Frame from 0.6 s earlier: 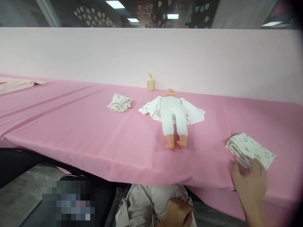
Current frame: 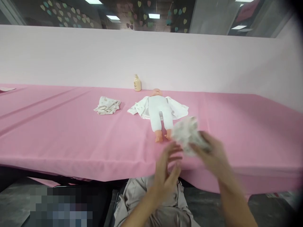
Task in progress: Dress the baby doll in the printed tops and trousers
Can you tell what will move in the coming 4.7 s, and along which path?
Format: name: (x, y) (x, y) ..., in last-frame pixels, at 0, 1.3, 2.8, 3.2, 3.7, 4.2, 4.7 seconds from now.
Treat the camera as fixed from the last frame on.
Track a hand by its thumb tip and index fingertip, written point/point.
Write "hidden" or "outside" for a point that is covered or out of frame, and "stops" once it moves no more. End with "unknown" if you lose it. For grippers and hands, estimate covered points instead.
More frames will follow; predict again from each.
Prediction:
printed white baby trousers: (189, 135) (207, 190) (161, 140) (161, 133) (156, 126) (162, 127) (161, 122)
left hand: (178, 165)/(177, 148) (155, 169)/(166, 157) (156, 113)/(153, 115) (154, 115)/(155, 116) (143, 105)/(148, 107) (143, 106)/(150, 107) (146, 109)/(149, 108)
right hand: (190, 142)/(189, 137) (290, 193)/(297, 190) (157, 120)/(161, 118) (153, 104)/(156, 105) (147, 112)/(145, 107) (152, 119)/(151, 115) (150, 107)/(150, 105)

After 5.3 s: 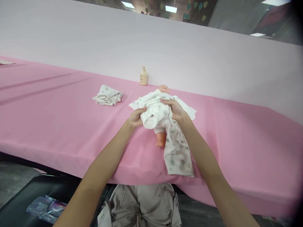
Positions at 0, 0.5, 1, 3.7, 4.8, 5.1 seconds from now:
printed white baby trousers: (166, 123) (166, 123) (182, 118) (164, 128) (168, 129) (169, 130)
right hand: (158, 102)/(155, 102) (158, 107)/(155, 102) (180, 93)/(181, 91) (149, 109)/(149, 100) (169, 116)/(167, 115) (165, 116)/(165, 116)

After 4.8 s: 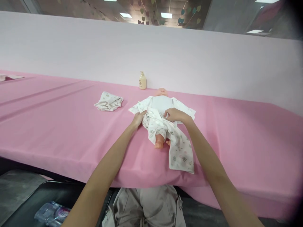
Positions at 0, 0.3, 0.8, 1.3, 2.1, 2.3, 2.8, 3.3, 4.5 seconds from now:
printed white baby trousers: (168, 131) (168, 131) (168, 133) (168, 131) (167, 135) (163, 132) (162, 130) (161, 127) (155, 124)
left hand: (146, 111)/(147, 112) (142, 113)/(142, 106) (152, 114)/(154, 111) (158, 119)/(161, 114) (160, 124)/(162, 116) (153, 111)/(155, 110) (151, 109)/(154, 109) (155, 115)/(158, 113) (150, 109)/(152, 108)
right hand: (167, 118)/(165, 117) (164, 119)/(164, 118) (157, 111)/(154, 107) (161, 102)/(162, 101) (159, 110)/(160, 110) (158, 119)/(157, 113) (160, 119)/(158, 114) (158, 115)/(156, 110) (156, 112)/(153, 106)

